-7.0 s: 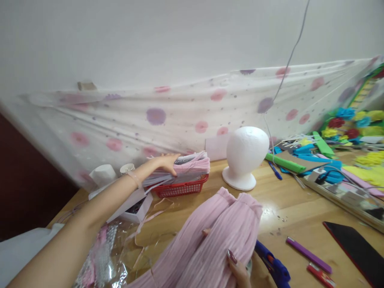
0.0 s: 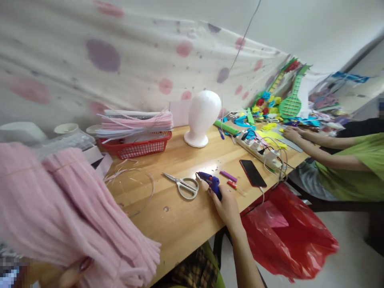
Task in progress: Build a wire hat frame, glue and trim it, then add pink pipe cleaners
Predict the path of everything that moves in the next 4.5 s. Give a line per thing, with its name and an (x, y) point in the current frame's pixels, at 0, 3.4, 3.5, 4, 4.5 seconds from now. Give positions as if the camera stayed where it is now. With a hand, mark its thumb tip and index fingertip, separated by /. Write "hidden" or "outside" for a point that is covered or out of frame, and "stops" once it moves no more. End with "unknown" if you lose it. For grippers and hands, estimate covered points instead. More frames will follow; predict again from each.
pink pipe cleaner bundle: hidden hidden hidden (149, 215) (135, 199)
pink pipe cleaner bundle: hidden hidden hidden (121, 221) (111, 204)
blue hot glue gun: (212, 182) (225, 163) stops
pale-handled scissors: (182, 185) (182, 185) (182, 185) (197, 166) (202, 165)
right hand: (210, 189)/(210, 190) (223, 173)/(224, 174) (196, 186)/(195, 184) (202, 170)/(203, 172) (207, 178)/(206, 180)

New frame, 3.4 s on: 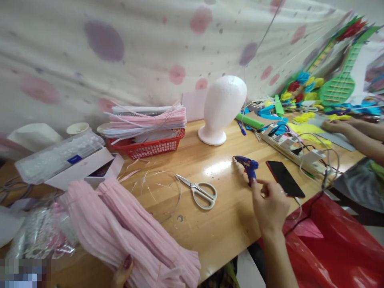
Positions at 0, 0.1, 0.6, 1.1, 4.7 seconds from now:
pink pipe cleaner bundle: hidden hidden (161, 225) (145, 211) (148, 181)
pink pipe cleaner bundle: hidden hidden (132, 231) (119, 218) (132, 173)
pale-handled scissors: (198, 190) (198, 190) (214, 168) (220, 167) (220, 167)
right hand: (248, 180)/(248, 180) (214, 195)/(213, 191) (220, 174)/(221, 176) (229, 190)/(229, 192) unknown

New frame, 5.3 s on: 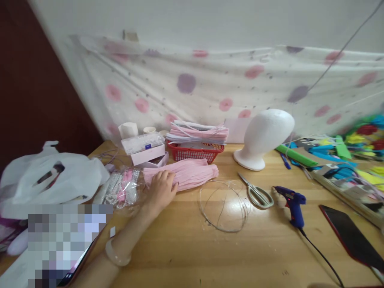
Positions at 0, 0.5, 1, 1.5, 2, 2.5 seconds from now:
pink pipe cleaner bundle: (183, 178) (180, 178) (176, 178) (181, 234) (183, 280) (191, 285)
left hand: (174, 182)/(175, 176) (182, 186)/(181, 174) (184, 179)/(175, 163) (184, 215)/(182, 208) (186, 252)/(185, 229) (180, 202)/(179, 188)

